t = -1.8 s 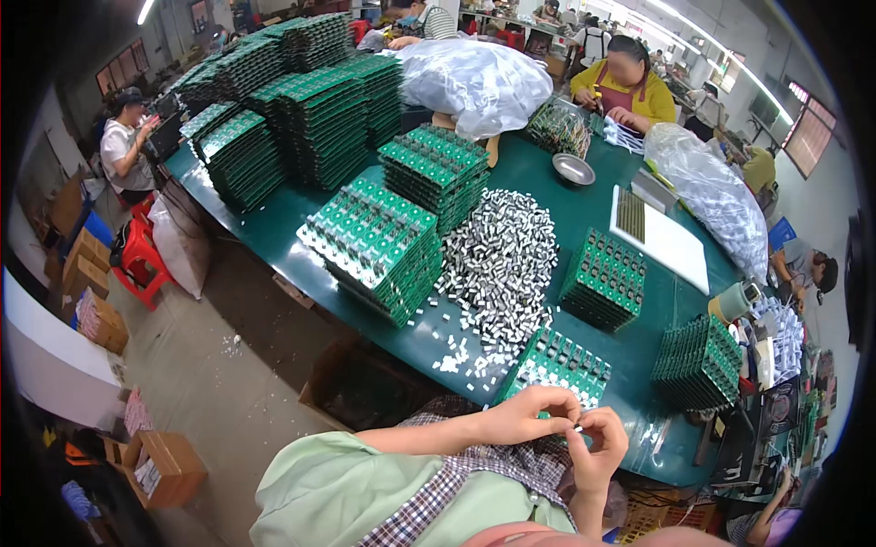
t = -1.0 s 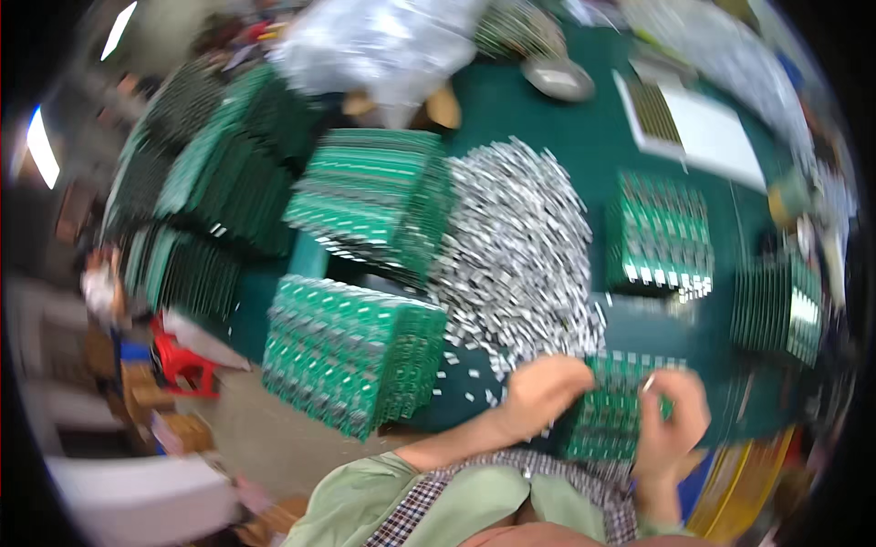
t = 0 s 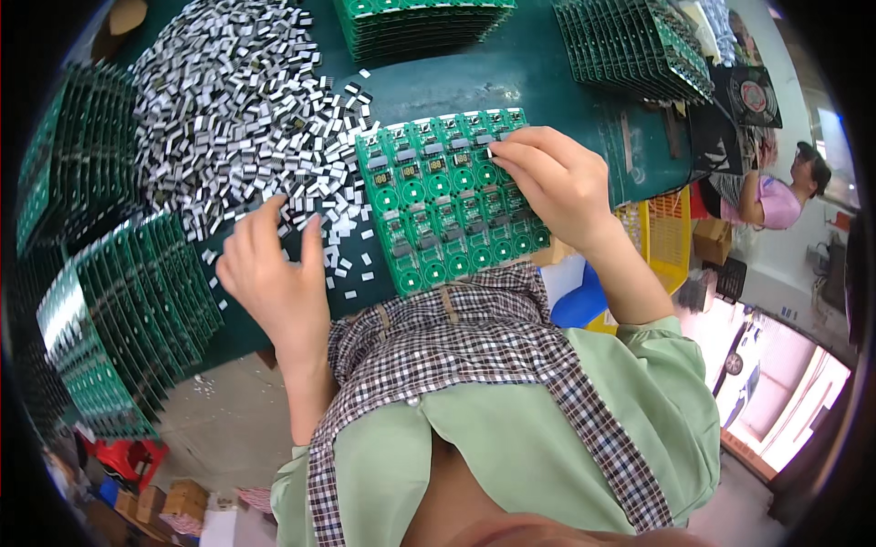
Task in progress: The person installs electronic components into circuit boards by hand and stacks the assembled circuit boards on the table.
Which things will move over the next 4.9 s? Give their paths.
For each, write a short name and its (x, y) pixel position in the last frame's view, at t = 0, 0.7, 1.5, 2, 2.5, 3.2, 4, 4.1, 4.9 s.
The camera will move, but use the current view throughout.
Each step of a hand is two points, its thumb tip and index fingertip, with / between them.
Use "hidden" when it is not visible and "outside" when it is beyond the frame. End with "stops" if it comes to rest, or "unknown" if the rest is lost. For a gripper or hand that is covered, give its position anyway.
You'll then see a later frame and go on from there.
small black-and-white display component: hidden hidden hidden hidden hidden (411, 265) (461, 289) (464, 291) (472, 291)
left hand: (304, 218)/(276, 196) (308, 213)/(297, 207) (322, 218)/(305, 214) (331, 220)/(313, 219) (335, 220)/(320, 220) (406, 249)/(387, 211) (444, 277)/(438, 271) (444, 277)/(439, 272) (460, 278)/(457, 271)
right hand: (503, 159)/(501, 149) (507, 166)/(490, 148) (512, 251)/(537, 202) (506, 248)/(524, 195) (530, 263)/(564, 190) (431, 243)/(406, 215) (459, 283)/(452, 253) (462, 281)/(457, 255) (469, 280)/(471, 262)

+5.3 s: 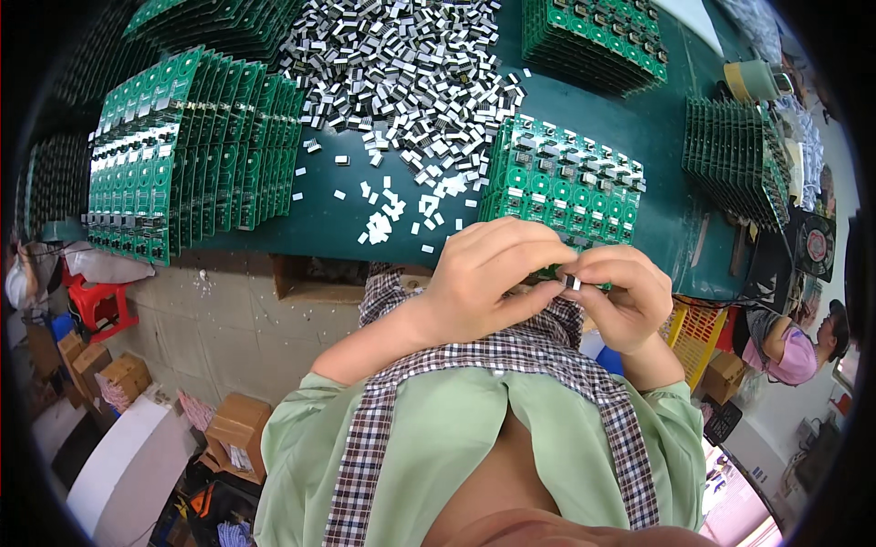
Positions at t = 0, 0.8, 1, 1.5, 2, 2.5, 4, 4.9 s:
small black-and-white display component: (569, 282) (624, 190) stops
small black-and-white display component: hidden hidden (421, 176) (453, 178) (563, 236) (574, 238) (592, 237) (568, 296)
left hand: (550, 283)/(557, 268) (420, 186)/(419, 164) (419, 186)/(418, 167) (444, 188)/(445, 173) (549, 239)/(552, 225) (555, 245)/(562, 229) (573, 268)/(569, 250) (550, 291)/(551, 285)
right hand: (559, 291)/(578, 273) (628, 201)/(631, 190) (628, 201)/(628, 191) (630, 207)/(627, 189) (556, 255)/(571, 244) (565, 253)/(580, 233) (578, 236)/(582, 230) (559, 303)/(574, 286)

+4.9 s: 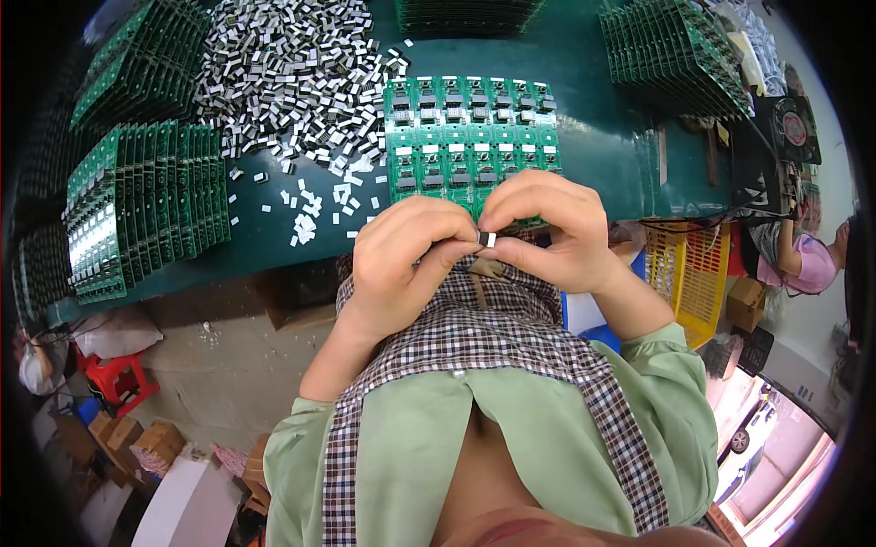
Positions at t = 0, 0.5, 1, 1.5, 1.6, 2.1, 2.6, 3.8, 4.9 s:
small black-and-white display component: (487, 239) (504, 250) (491, 221) (549, 116) (549, 117) stops
small black-and-white display component: hidden hidden hidden (339, 160) (339, 160) (415, 198) (452, 217) (436, 248) (417, 221)
left hand: (471, 241)/(464, 232) (486, 256)/(479, 239) (441, 224)/(441, 205) (340, 169)/(334, 157) (336, 170)/(333, 158) (405, 209)/(397, 183) (437, 231)/(430, 215) (429, 257)/(422, 240) (403, 236)/(394, 225)
right hand: (486, 252)/(491, 226) (494, 260)/(501, 235) (505, 205)/(512, 187) (560, 124)/(558, 114) (560, 125)/(558, 115) (526, 166)/(523, 126) (458, 224)/(454, 204) (445, 262)/(443, 237) (430, 230)/(428, 202)

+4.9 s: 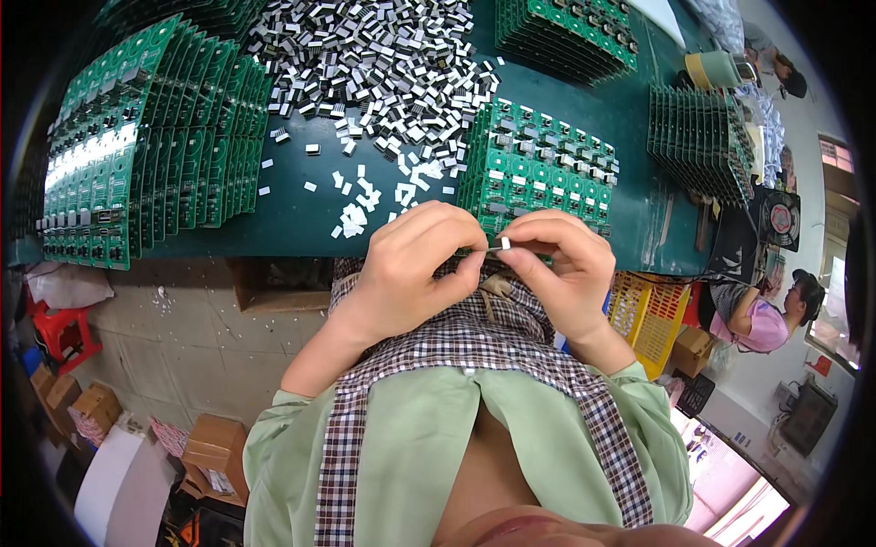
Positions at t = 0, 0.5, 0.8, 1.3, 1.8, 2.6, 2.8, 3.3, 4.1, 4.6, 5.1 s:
small black-and-white display component: (501, 245) (494, 219) stops
small black-and-white display component: hidden hidden (400, 143) (475, 222) (504, 260) (516, 267) (519, 264) (515, 265) (518, 264) (517, 264) (523, 257)
left hand: (472, 253)/(474, 243) (391, 159)/(386, 139) (387, 160)/(390, 146) (467, 231)/(467, 203) (491, 263)/(508, 236) (502, 278)/(503, 254) (504, 274)/(508, 254) (501, 272)/(504, 249) (495, 273)/(507, 238) (495, 272)/(506, 234) (503, 268)/(515, 239)
right hand: (500, 254)/(508, 228) (507, 229)/(503, 214) (509, 230)/(505, 217) (497, 255)/(508, 226) (502, 269)/(512, 246) (514, 278)/(522, 253) (519, 276)/(529, 249) (514, 278)/(524, 253) (516, 275)/(528, 250) (517, 275)/(527, 251) (524, 267)/(531, 242)

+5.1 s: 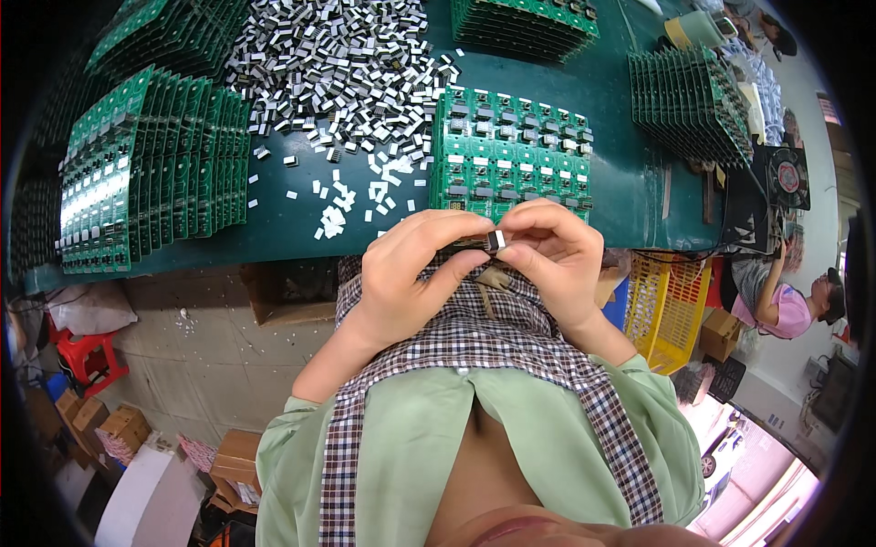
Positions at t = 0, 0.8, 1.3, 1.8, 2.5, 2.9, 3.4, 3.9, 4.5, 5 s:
small black-and-white display component: (495, 241) (495, 267) (497, 286) (489, 259) (486, 209) stops
small black-and-white display component: hidden hidden hidden hidden (336, 145) (359, 151) (480, 247) (498, 251) (490, 264) (488, 253)
left hand: (479, 254)/(481, 222) (479, 266)/(474, 257) (482, 284)/(478, 272) (475, 263)/(471, 248) (340, 156)/(333, 134) (359, 175)/(356, 144) (477, 257)/(478, 201) (477, 254)/(477, 240) (482, 266)/(473, 254) (480, 261)/(477, 244)
right hand: (499, 251)/(502, 225) (484, 281)/(490, 251) (491, 291)/(496, 267) (491, 269)/(500, 252) (501, 218)/(497, 204) (500, 224)/(497, 206) (489, 249)/(497, 233) (489, 260)/(503, 236) (485, 277)/(496, 249) (496, 263)/(509, 244)

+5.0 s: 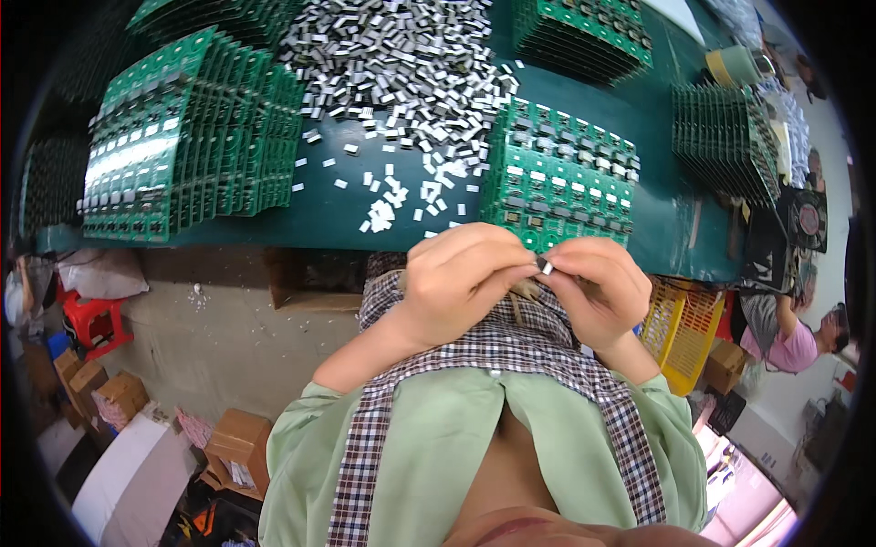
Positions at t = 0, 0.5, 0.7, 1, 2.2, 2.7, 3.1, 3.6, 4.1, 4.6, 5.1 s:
small black-and-white display component: (543, 265) (559, 224) (557, 224) (556, 223) (565, 228) stops
small black-and-white display component: hidden (350, 149) (353, 150) (388, 157) (554, 291) (552, 256) (553, 249) (609, 245) (576, 227) stops
small black-and-white display component: hidden hidden hidden hidden hidden hidden hidden hidden (422, 184) (508, 249) (546, 287)
left hand: (526, 271)/(527, 255) (353, 157)/(342, 138) (349, 158)/(348, 139) (383, 169)/(383, 149) (535, 285)/(532, 274) (534, 263)/(542, 245) (522, 254)/(524, 242) (408, 153)/(403, 133) (418, 188)/(415, 174) (495, 251)/(503, 230) (530, 282)/(532, 273)
right hand: (540, 274)/(556, 258) (566, 234)/(565, 221) (565, 234)/(564, 221) (561, 235)/(563, 222) (540, 299)/(550, 272) (547, 262)/(563, 250) (552, 253)/(568, 239) (606, 253)/(616, 236) (580, 237)/(586, 225) (562, 269)/(571, 232) (538, 295)/(551, 274)

